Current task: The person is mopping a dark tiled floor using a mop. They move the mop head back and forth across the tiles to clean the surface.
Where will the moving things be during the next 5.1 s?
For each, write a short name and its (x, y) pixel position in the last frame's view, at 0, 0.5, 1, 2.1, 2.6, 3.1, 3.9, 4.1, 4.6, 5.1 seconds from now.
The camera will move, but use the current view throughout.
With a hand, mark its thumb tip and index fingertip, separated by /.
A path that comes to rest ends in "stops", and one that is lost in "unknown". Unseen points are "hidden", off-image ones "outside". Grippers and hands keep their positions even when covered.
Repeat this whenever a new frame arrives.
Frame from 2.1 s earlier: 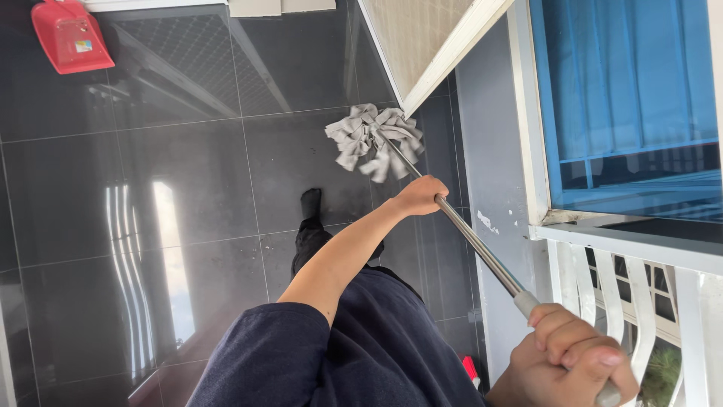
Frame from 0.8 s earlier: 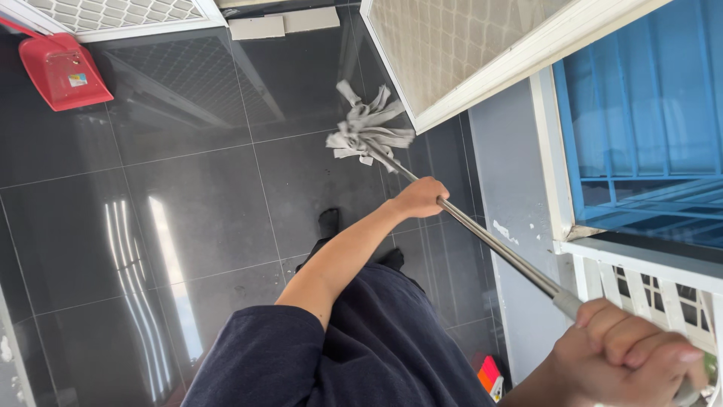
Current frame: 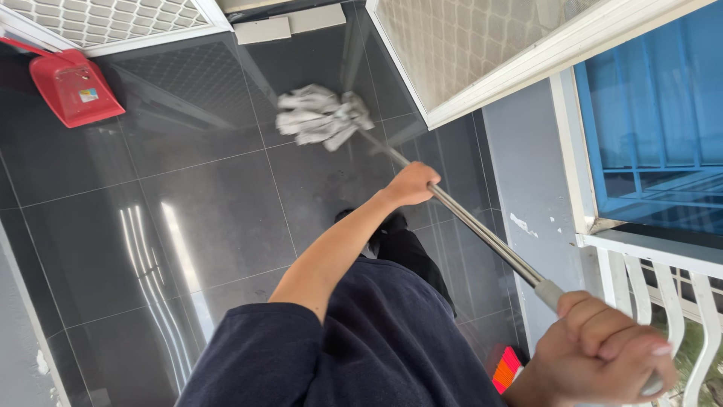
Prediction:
mop with metal handle and white cloth strips: (401, 159) (353, 137) (391, 75) (413, 60) (313, 98) (176, 137) (237, 161) (188, 191) (322, 216) (292, 258)
left hand: (430, 189)/(424, 189) (387, 168)/(384, 165) (418, 124)/(416, 118) (436, 113)/(436, 110) (362, 138)/(360, 132) (254, 162)/(245, 162) (301, 192)/(296, 189) (256, 210)/(251, 210) (363, 245)/(358, 239) (343, 274)/(341, 270)
right hand: (665, 338)/(600, 358) (607, 225)/(568, 253) (671, 138)/(617, 180) (702, 121)/(650, 169) (562, 159)/(518, 201) (343, 168)/(341, 205) (437, 261)/(417, 301) (374, 245)/(355, 281) outside outside

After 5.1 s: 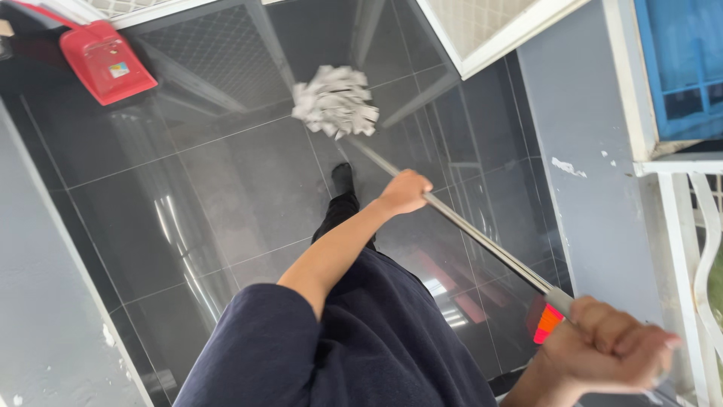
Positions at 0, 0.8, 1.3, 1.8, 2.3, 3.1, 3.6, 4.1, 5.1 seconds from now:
mop with metal handle and white cloth strips: (392, 171) (438, 195) (365, 210) (306, 221) (401, 203) (333, 278) (447, 277) (305, 315) (404, 310)
left hand: (425, 199)/(423, 196) (454, 215)/(448, 213) (403, 230)/(399, 227) (352, 234)/(350, 231) (428, 225)/(422, 224) (374, 277)/(371, 273) (466, 275)/(457, 274) (341, 290)/(337, 289) (430, 300)/(428, 295)
right hand: (681, 336)/(618, 363) outside (646, 399)/outside (555, 365)/(517, 395) outside outside outside outside outside

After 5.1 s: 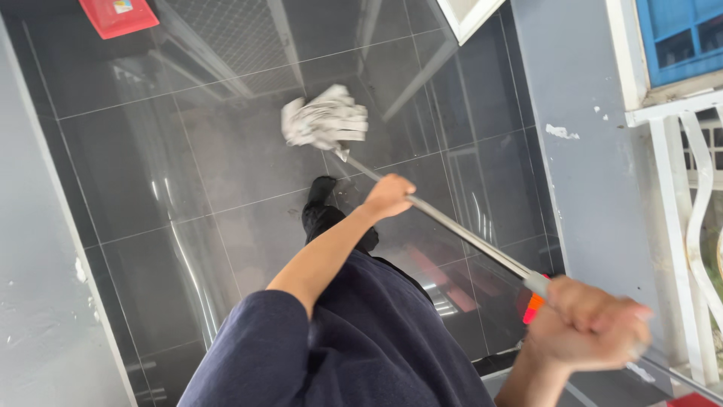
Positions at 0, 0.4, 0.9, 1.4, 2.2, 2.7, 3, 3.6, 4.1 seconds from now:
mop with metal handle and white cloth strips: (374, 176) (311, 199) (450, 174) (307, 196) (422, 167) (283, 211) (328, 211) (423, 231) (315, 246)
left hand: (407, 203)/(405, 198) (345, 206)/(341, 204) (462, 203)/(455, 198) (348, 214)/(345, 213) (446, 205)/(440, 204) (332, 227)/(331, 229) (372, 235)/(370, 233) (451, 251)/(442, 249) (354, 246)/(351, 246)
right hand: (643, 308)/(592, 336) (524, 265)/(499, 289) (632, 388)/(565, 392) (531, 259)/(511, 292) (593, 381)/(548, 388) (508, 263)/(483, 299) (597, 355)/(546, 381) outside (536, 335)/(517, 363)

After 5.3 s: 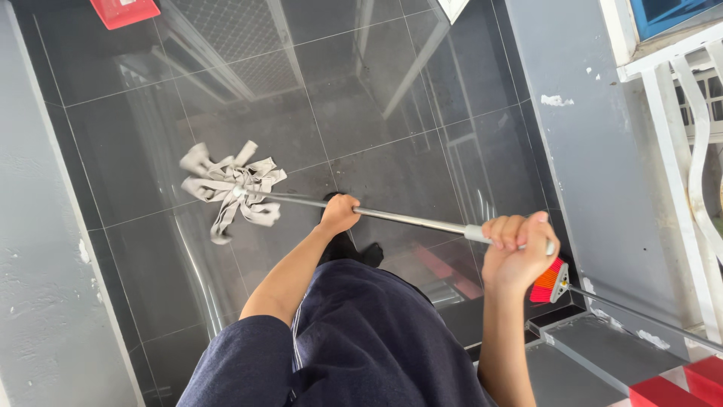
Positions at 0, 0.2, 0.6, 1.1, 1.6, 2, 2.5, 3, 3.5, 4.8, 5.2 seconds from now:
mop with metal handle and white cloth strips: (321, 203) (354, 196) (458, 195) (318, 223) (419, 192) (409, 189) (312, 210) (437, 173) (318, 230) (342, 272) (459, 263)
left hand: (356, 210)/(353, 212) (391, 208)/(388, 207) (480, 218)/(472, 216) (356, 230)/(355, 229) (449, 219)/(445, 215) (443, 218)/(437, 216) (355, 227)/(351, 228) (457, 208)/(452, 206) (359, 239)/(357, 240) (377, 264)/(373, 264) (474, 268)/(470, 264)
right hand: (549, 210)/(529, 242) (613, 253)/(580, 287) outside (532, 255)/(524, 284) (706, 387)/(626, 402) (706, 374)/(634, 388) (546, 250)/(522, 284) (665, 385)/(593, 389) (544, 271)/(527, 300) (581, 338)/(563, 368) outside

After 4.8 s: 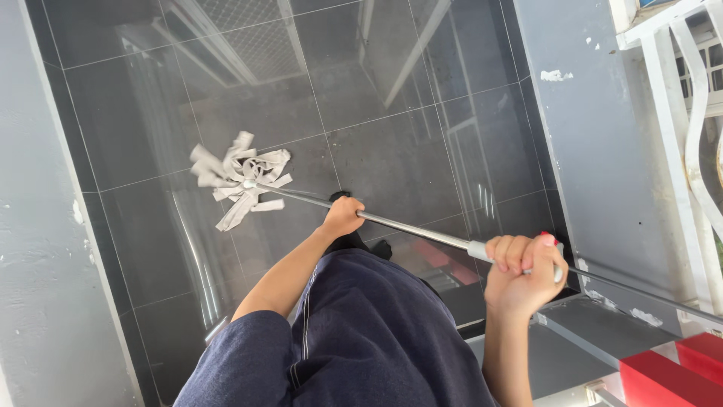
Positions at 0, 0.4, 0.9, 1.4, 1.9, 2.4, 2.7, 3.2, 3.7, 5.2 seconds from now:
mop with metal handle and white cloth strips: (325, 203) (442, 191) (372, 206) (412, 213) (453, 219) (330, 229) (426, 227) (399, 234) (344, 234) (424, 254)
left hand: (365, 214)/(361, 214) (462, 216)/(458, 212) (406, 221)/(403, 218) (435, 229)/(429, 224) (481, 240)/(475, 238) (368, 236)/(364, 236) (460, 249)/(457, 246) (436, 250)/(435, 248) (386, 249)/(384, 246) (453, 264)/(448, 259)
right hand: (556, 236)/(537, 270) outside/(648, 396) (629, 303)/(599, 326) (720, 381)/(650, 399) outside (550, 288)/(532, 316) outside outside (611, 345)/(571, 373) outside

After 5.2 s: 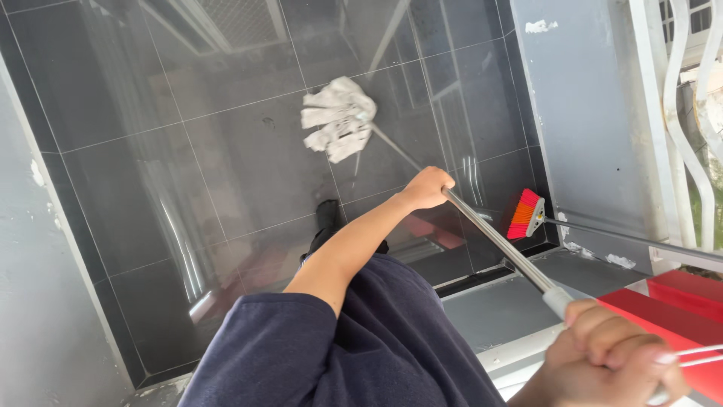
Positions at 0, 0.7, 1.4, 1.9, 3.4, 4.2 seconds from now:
mop with metal handle and white cloth strips: (415, 165) (316, 191) (421, 163) (328, 193) (461, 232) (341, 266)
left hand: (442, 193)/(437, 188) (348, 197)/(341, 199) (443, 186)/(436, 185) (357, 197)/(351, 198) (474, 241)/(469, 238) (365, 257)/(361, 259)
right hand: (676, 351)/(611, 360) (532, 236)/(516, 266) (690, 317)/(625, 336) (547, 249)/(534, 272) outside (556, 329)/(541, 353)

